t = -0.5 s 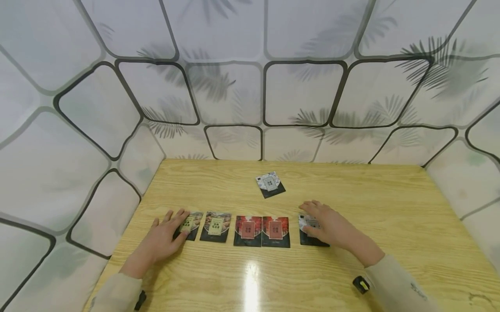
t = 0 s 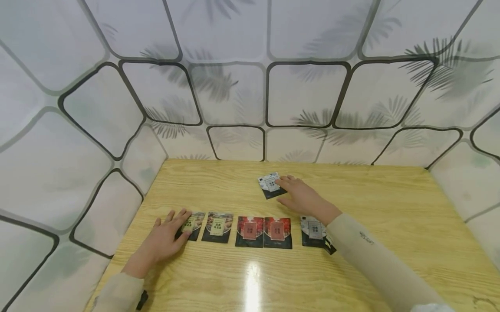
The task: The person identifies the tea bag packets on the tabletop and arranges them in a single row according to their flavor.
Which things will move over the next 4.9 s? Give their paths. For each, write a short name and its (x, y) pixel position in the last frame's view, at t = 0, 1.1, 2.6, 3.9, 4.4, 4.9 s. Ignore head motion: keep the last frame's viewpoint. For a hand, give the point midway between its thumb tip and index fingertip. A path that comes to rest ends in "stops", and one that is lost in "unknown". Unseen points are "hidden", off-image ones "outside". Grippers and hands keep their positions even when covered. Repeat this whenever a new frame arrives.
silver and black tea bag packet: (273, 185) (283, 190) (324, 198) (342, 215) (342, 223) (346, 230)
right hand: (276, 190) (278, 191) (318, 200) (336, 216) (336, 225) (337, 232)

